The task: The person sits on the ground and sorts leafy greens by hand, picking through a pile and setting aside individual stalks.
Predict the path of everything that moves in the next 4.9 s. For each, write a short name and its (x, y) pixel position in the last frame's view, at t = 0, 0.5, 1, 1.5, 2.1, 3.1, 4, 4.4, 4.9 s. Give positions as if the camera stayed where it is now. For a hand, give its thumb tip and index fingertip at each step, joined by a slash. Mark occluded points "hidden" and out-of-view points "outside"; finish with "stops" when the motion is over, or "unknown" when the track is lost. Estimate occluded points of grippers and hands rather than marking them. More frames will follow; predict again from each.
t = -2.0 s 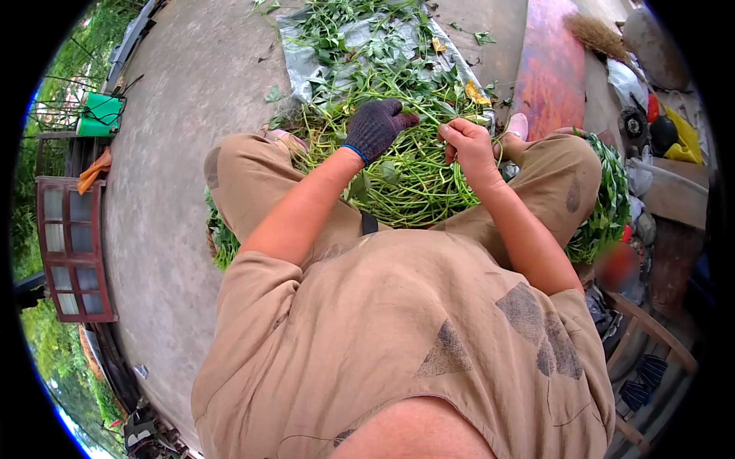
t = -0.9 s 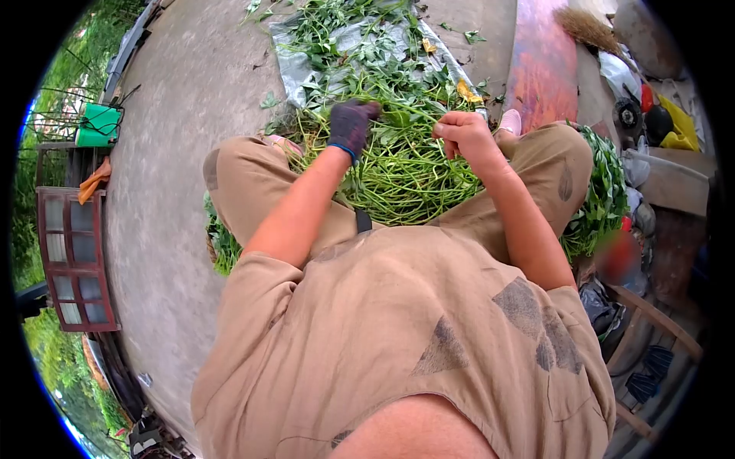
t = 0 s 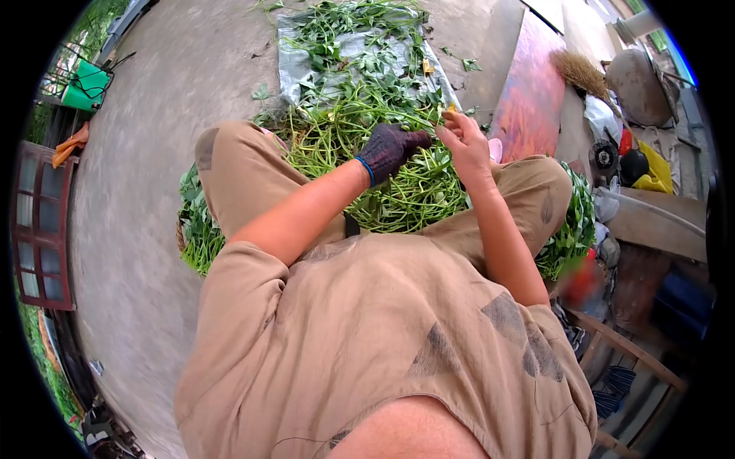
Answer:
bunch of leafy stalks: (393, 155) (361, 128) (392, 164) (391, 166) (403, 180) (272, 102) (304, 101) (317, 108) (338, 133)
green vine: (436, 129) (447, 146) (426, 155) (435, 159) (433, 161) (451, 37) hidden hidden hidden
left hand: (423, 152)/(426, 153) (389, 107)/(385, 120) (421, 137)/(420, 147) (416, 143)/(419, 153) (423, 160)/(426, 169) (222, 65)/(242, 56) (279, 53)/(301, 58) (324, 65)/(340, 66) (362, 106)/(363, 112)
right hand: (435, 133)/(438, 122) (454, 135)/(447, 139) (427, 152)/(423, 150) (438, 145)/(433, 146) (441, 147)/(434, 141) (469, 73)/(464, 66) (427, 197)/(424, 187) (389, 234)/(389, 223) (430, 173)/(438, 169)

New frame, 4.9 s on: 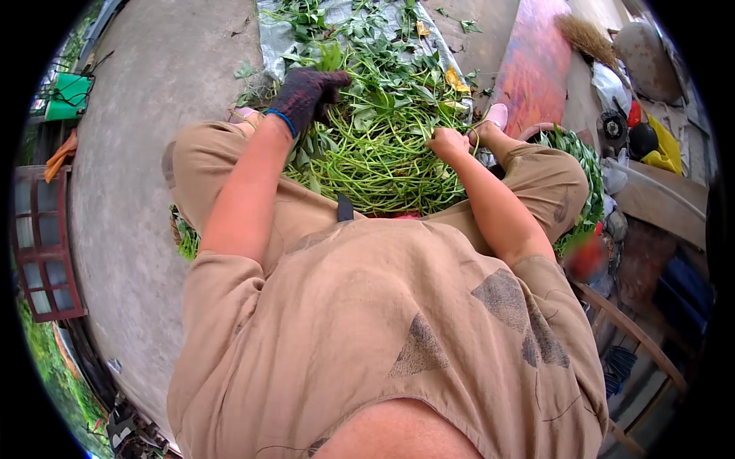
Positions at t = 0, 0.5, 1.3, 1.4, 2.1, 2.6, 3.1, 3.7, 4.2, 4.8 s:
bunch of leafy stalks: (319, 112) (353, 150) (321, 75) (354, 101) (310, 81) (309, 80) (350, 98) (349, 111) (341, 95) (311, 105)
long vine with a yellow leaf: (430, 142) (443, 106) (434, 82) (402, 81) (432, 30) (515, 40) (404, 66) (395, 101) (438, 100) (489, 112)
left hand: (344, 80)/(345, 87) (375, 168)/(369, 155) (354, 62)/(360, 48) (394, 93)/(395, 71) (329, 54)/(332, 49) (324, 45)/(334, 37) (366, 62)/(375, 69) (379, 87)/(357, 81) (364, 70)/(367, 78) (312, 59)/(314, 65)
right hand: (428, 145)/(437, 140) (461, 100)/(462, 96) (456, 77)/(435, 51) (408, 81)/(391, 61) (467, 1)/outside outside (399, 72)/(390, 72) (400, 100)/(394, 108) (442, 93)/(426, 97) (508, 46)/(497, 51)

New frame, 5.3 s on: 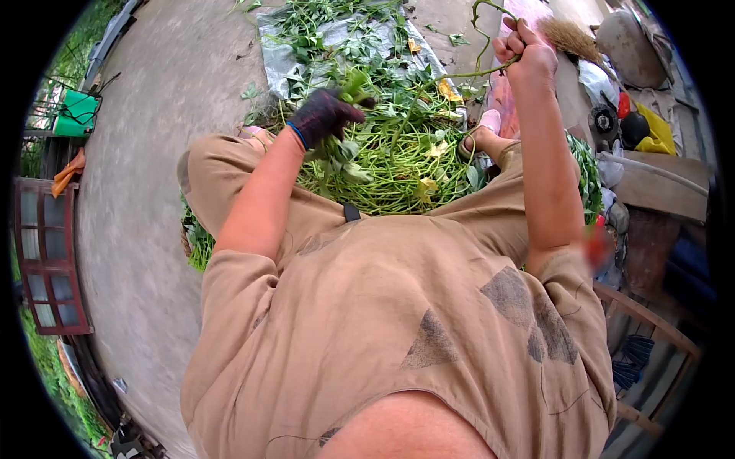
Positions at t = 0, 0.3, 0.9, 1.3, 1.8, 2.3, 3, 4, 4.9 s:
bunch of leafy stalks: (345, 124) (391, 162) (379, 149) (344, 137) (378, 137) (311, 105) (212, 108) (239, 89) (259, 74)
long vine with a yellow leaf: (501, 67) (482, 65) (403, 130) (428, 119) (412, 121) (485, 57) hidden hidden hidden
left hand: (363, 116)/(366, 105) (398, 179)/(406, 172) (393, 118)/(398, 125) (362, 103)/(365, 107) (402, 119)/(403, 126) (292, 64)/(306, 63) (167, 90)/(180, 80) (219, 52)/(224, 54) (249, 45)/(261, 49)
right hand: (520, 20)/(505, 22) (524, 24)/(513, 20) (404, 134)/(408, 132) (426, 107)/(426, 110) (409, 115)/(410, 113) (496, 66)/(493, 65) (437, 178)/(437, 178) (370, 179)/(350, 172) (333, 148)/(341, 143)

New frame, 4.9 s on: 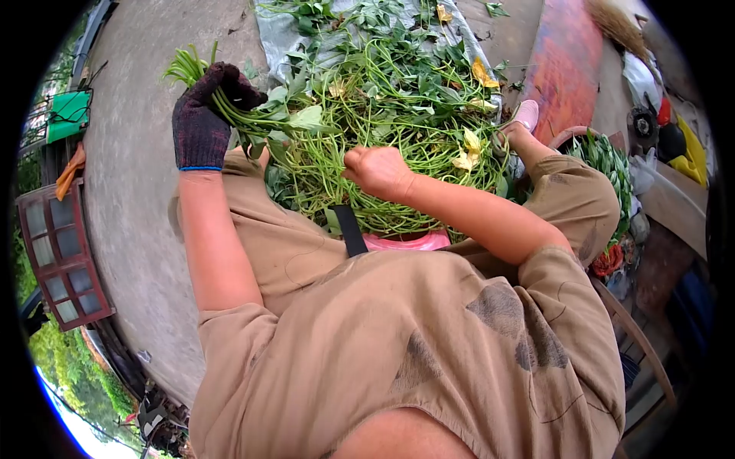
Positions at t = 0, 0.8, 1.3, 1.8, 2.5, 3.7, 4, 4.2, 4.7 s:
bunch of leafy stalks: (235, 110) (246, 98) (243, 128) (252, 127) (265, 84) (385, 204) (409, 211) (411, 222) (343, 183)
leafy green vine: hidden hidden hidden hidden (381, 76) (415, 213) (453, 181) (459, 187) (489, 177)
left hand: (213, 71)/(232, 70) (252, 64)/(263, 70) (252, 83)/(257, 89) (262, 82)/(261, 93) (281, 63)/(283, 66) (420, 223)/(407, 208) (445, 230)/(436, 206) (445, 245)/(440, 221) (352, 139)/(359, 138)
right hand: (345, 177)/(354, 167) (406, 83)/(412, 84) (400, 170)/(401, 174) (371, 222)/(366, 199) (383, 88)/(385, 72) (422, 236)/(415, 230) (452, 175)/(452, 182) (457, 187)/(456, 187) (495, 186)/(489, 179)

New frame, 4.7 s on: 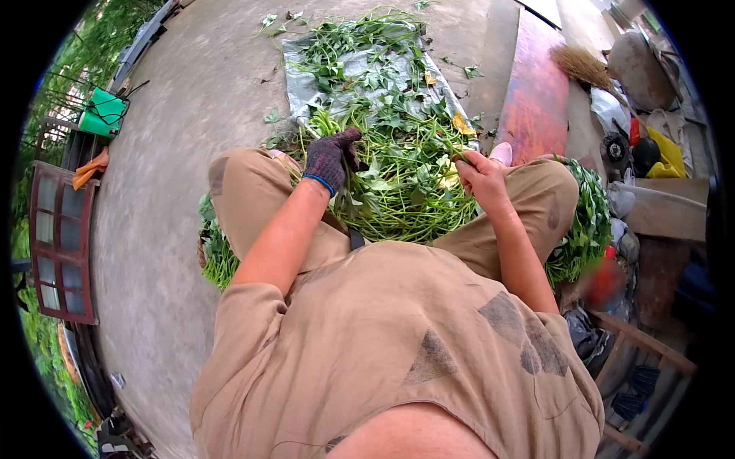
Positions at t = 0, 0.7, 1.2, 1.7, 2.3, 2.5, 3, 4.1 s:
bunch of leafy stalks: (345, 166) (361, 176) (364, 182) (336, 161) (372, 183) (366, 176) (329, 169) (408, 191)
leafy green vine: (452, 158) (422, 179) (422, 188) (448, 165) (423, 175) (422, 177) (430, 176) (438, 176)
left hand: (353, 133)/(359, 133) (371, 139)/(374, 138) (377, 146)/(382, 154) (337, 122)/(340, 122) (401, 160)/(390, 158) (388, 150)/(380, 155) (334, 150)/(324, 154) (434, 178)/(428, 185)
right hand: (457, 163)/(453, 161) (432, 188)/(425, 176) (432, 198)/(425, 186) (457, 169)/(451, 169) (430, 179)/(423, 178) (430, 181)/(425, 181) (436, 173)/(432, 175) (438, 160)/(432, 166)

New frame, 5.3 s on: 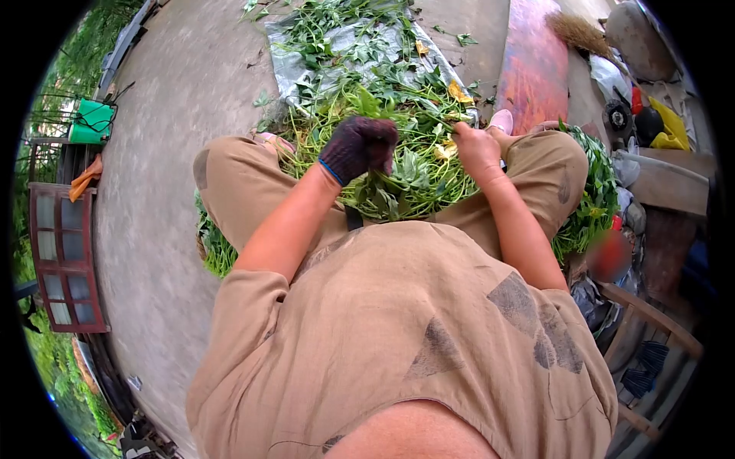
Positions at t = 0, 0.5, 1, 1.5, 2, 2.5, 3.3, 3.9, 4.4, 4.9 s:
bunch of leafy stalks: (377, 155) (408, 170) (370, 150) (379, 149) (401, 167) (273, 84) (288, 77) (311, 61) (307, 61) (348, 93)
leafy green vine: (450, 126) (441, 128) (431, 123) (430, 132) (472, 119) hidden hidden hidden hidden hidden
branching leafy vine: hidden hidden hidden hidden hidden hidden (426, 94) (425, 86) (428, 47) (409, 54)
left hand: (382, 126)/(392, 135) (434, 154)/(433, 158) (390, 121)/(393, 124) (397, 122)/(405, 128) (423, 164)/(416, 166) (225, 60)/(243, 44) (274, 39)/(289, 37) (312, 43)/(320, 51) (313, 39)/(323, 41) (371, 72)/(371, 71)
right hand: (452, 136)/(458, 132) (445, 124)/(436, 121) (444, 145)/(437, 122) (439, 140)/(434, 136) (480, 116)/(485, 121) (388, 214)/(381, 209) (378, 141)/(380, 137) (442, 102)/(455, 107) (444, 59)/(446, 56) (428, 80)/(427, 67)

